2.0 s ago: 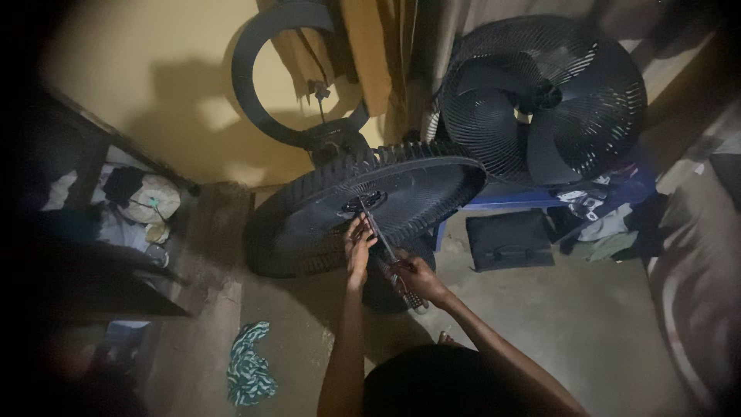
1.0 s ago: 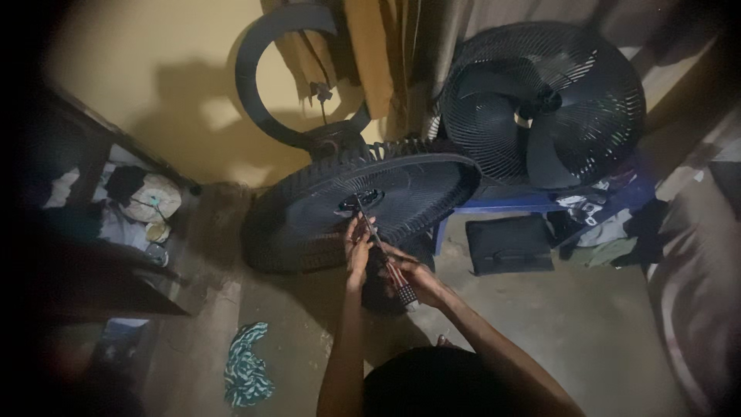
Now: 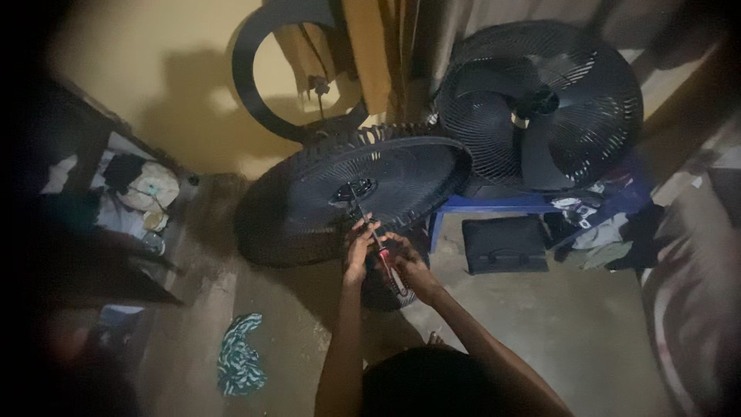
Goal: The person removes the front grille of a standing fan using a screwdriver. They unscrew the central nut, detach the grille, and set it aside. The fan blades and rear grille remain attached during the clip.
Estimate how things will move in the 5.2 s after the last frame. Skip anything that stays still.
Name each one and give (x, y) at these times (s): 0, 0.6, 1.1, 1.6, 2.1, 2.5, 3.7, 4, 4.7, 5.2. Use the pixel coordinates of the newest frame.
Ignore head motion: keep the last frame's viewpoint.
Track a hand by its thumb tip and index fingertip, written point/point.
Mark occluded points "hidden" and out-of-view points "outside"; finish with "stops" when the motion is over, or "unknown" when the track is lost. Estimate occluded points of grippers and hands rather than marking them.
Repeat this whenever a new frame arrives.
left hand: (369, 225)/(371, 219) (377, 236)/(385, 230) (382, 236)/(384, 226) (381, 235)/(379, 224) (380, 236)/(378, 223) (381, 237)/(380, 226) (381, 241)/(380, 227) (382, 241)/(380, 229) (384, 237)/(379, 226) (386, 241)/(384, 232)
right hand: (391, 255)/(385, 243) (399, 249)/(386, 253) (403, 256)/(389, 255) (392, 255)/(376, 257) (384, 256)/(378, 257) (389, 260)/(382, 261) (392, 262)/(384, 262) (396, 259)/(382, 262) (392, 259)/(385, 257) (393, 257)/(386, 257)

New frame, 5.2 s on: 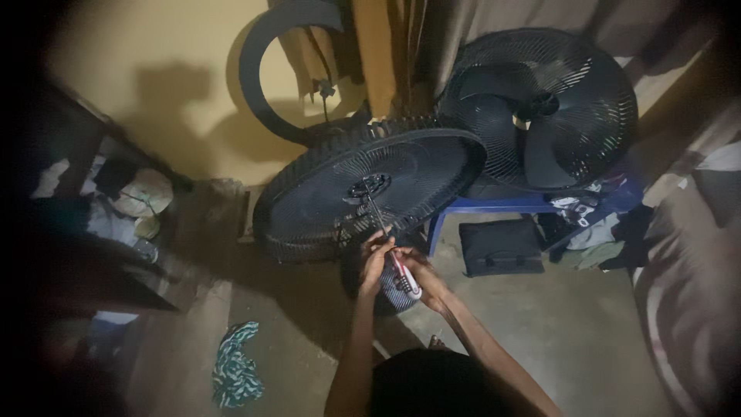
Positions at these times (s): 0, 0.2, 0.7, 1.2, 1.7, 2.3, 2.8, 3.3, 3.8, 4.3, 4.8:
screwdriver with stars-and-stripes handle: (391, 247) (388, 245) (389, 246) (388, 247) (393, 247) (393, 246) (394, 238) (392, 238) (395, 235) (400, 233) (403, 235)
left hand: (393, 241)/(390, 232) (389, 242)/(385, 230) (388, 241)/(383, 229) (388, 239)/(385, 229) (391, 240)/(388, 231) (381, 230)/(380, 218) (370, 206)/(370, 194) (372, 202)/(370, 191) (372, 203)/(372, 190) (369, 193)/(371, 185) (362, 187)/(368, 180)
right hand: (403, 256)/(395, 256) (405, 259)/(392, 261) (401, 261)/(393, 260) (399, 262)/(394, 258) (401, 259)/(396, 254) (400, 263)/(395, 255) (401, 250)/(398, 249) (406, 250)/(395, 251) (408, 246)/(402, 247) (405, 247)/(410, 242) (413, 253)/(413, 244)

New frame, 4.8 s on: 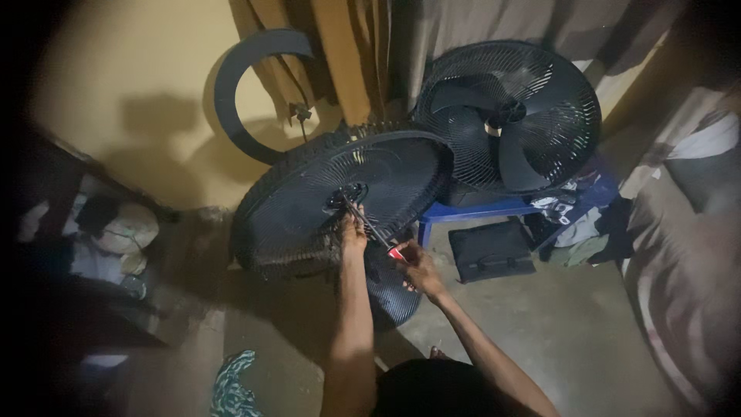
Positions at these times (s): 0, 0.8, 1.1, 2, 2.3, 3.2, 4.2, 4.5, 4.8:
screwdriver with stars-and-stripes handle: (388, 246) (397, 247) (405, 242) (472, 245) (511, 220) (565, 126) (554, 125) (535, 144) (491, 162)
left hand: (346, 201)/(352, 195) (351, 213)/(356, 205) (368, 231)/(371, 223) (437, 254)/(439, 248) (476, 231)/(475, 225) (550, 136)/(547, 125) (536, 140)/(532, 127) (522, 161)/(518, 150) (476, 181)/(470, 170)
right hand: (399, 263)/(398, 254) (404, 270)/(402, 262) (396, 262)/(401, 263) (446, 251)/(443, 248) (486, 229)/(483, 228) (544, 134)/(543, 137) (539, 135)/(534, 137) (522, 157)/(517, 159) (476, 176)/(478, 190)

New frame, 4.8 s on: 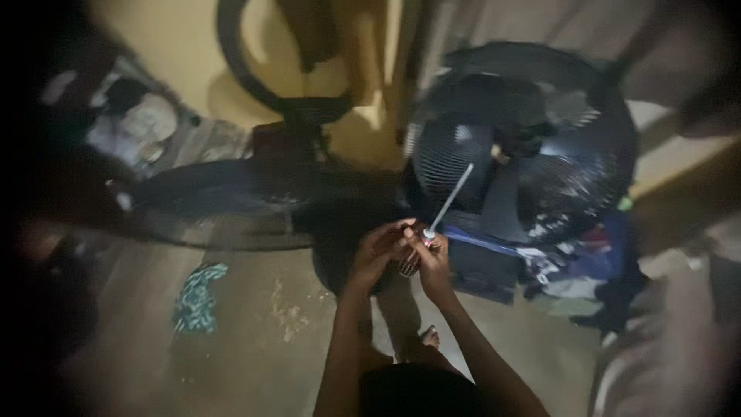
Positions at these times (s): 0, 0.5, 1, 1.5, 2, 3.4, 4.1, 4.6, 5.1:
screwdriver with stars-and-stripes handle: (435, 224) (320, 228) (327, 225) (337, 179) (336, 169) (335, 187) (345, 190) (353, 187) (389, 274)
black round fan grille with centre hole: (266, 203) (266, 203) (276, 203) (276, 199) (279, 198) (277, 205) (309, 200) (298, 206) (313, 223)
left hand: (403, 240)/(406, 224) (239, 218)/(251, 200) (175, 213)/(214, 186) (177, 176)/(218, 170) (184, 175)/(219, 164) (256, 221)/(278, 208) (290, 202)/(306, 197) (278, 204)/(297, 197) (288, 213)/(301, 204)
right hand: (410, 234)/(407, 249) (295, 238)/(288, 223) (300, 215)/(304, 194) (298, 170)/(297, 184) (295, 163)/(296, 179) (304, 176)/(305, 192) (317, 180)/(314, 196) (325, 171)/(313, 177) (369, 247)/(377, 251)

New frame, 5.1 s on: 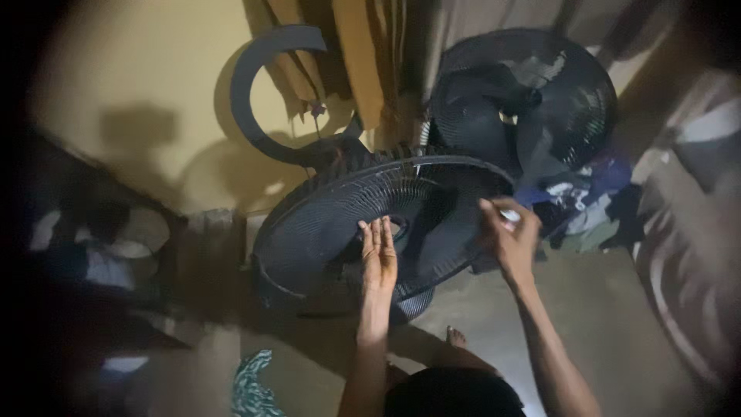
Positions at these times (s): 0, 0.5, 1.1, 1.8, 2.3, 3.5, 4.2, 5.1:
screwdriver with stars-and-stripes handle: (509, 217) (548, 280) (639, 217) (641, 171) (634, 166) (674, 153) (542, 115) (532, 116)
black round fan grille with centre hole: (388, 229) (441, 221) (536, 136) (552, 90) (555, 87) (556, 95) (528, 111) (523, 111)
left hand: (364, 230)/(369, 219) (414, 215)/(424, 209) (529, 122)/(546, 114) (510, 96)/(492, 92) (485, 129)/(484, 121) (469, 108)/(462, 101) (526, 119)/(525, 101) (524, 117)/(521, 100)
right hand: (484, 203)/(485, 208) (529, 263)/(534, 275) (621, 218)/(609, 220) (631, 167)/(620, 166) (623, 163)/(611, 165) (653, 142)/(656, 154) (539, 124)/(544, 118) (528, 127)/(535, 121)

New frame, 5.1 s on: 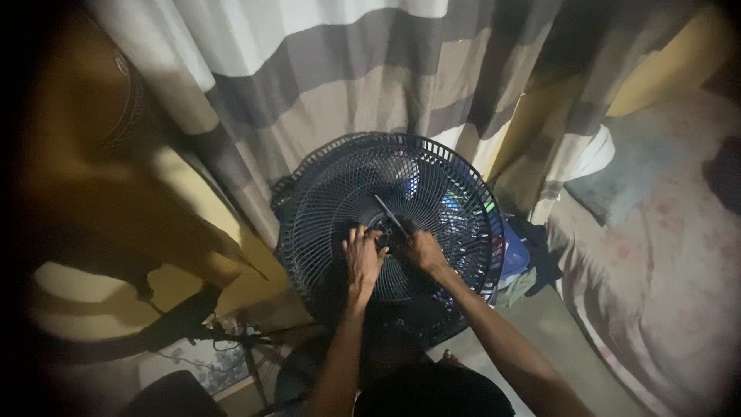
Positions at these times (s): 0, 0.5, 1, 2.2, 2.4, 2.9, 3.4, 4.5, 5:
screwdriver with stars-and-stripes handle: (404, 229) (400, 226) (402, 224) (370, 268) (353, 316) outside outside outside outside
black round fan grille with centre hole: (389, 233) (387, 229) (388, 227) (379, 209) stops
left hand: (387, 249)/(378, 231) (381, 241)/(375, 226) (381, 240)/(375, 224) (361, 277)/(360, 263) (338, 319)/(335, 302) outside outside outside outside
right hand: (403, 245)/(409, 233) (399, 239)/(407, 233) (400, 234)/(404, 229) (375, 276)/(363, 267) (350, 327)/(338, 310) outside outside outside outside

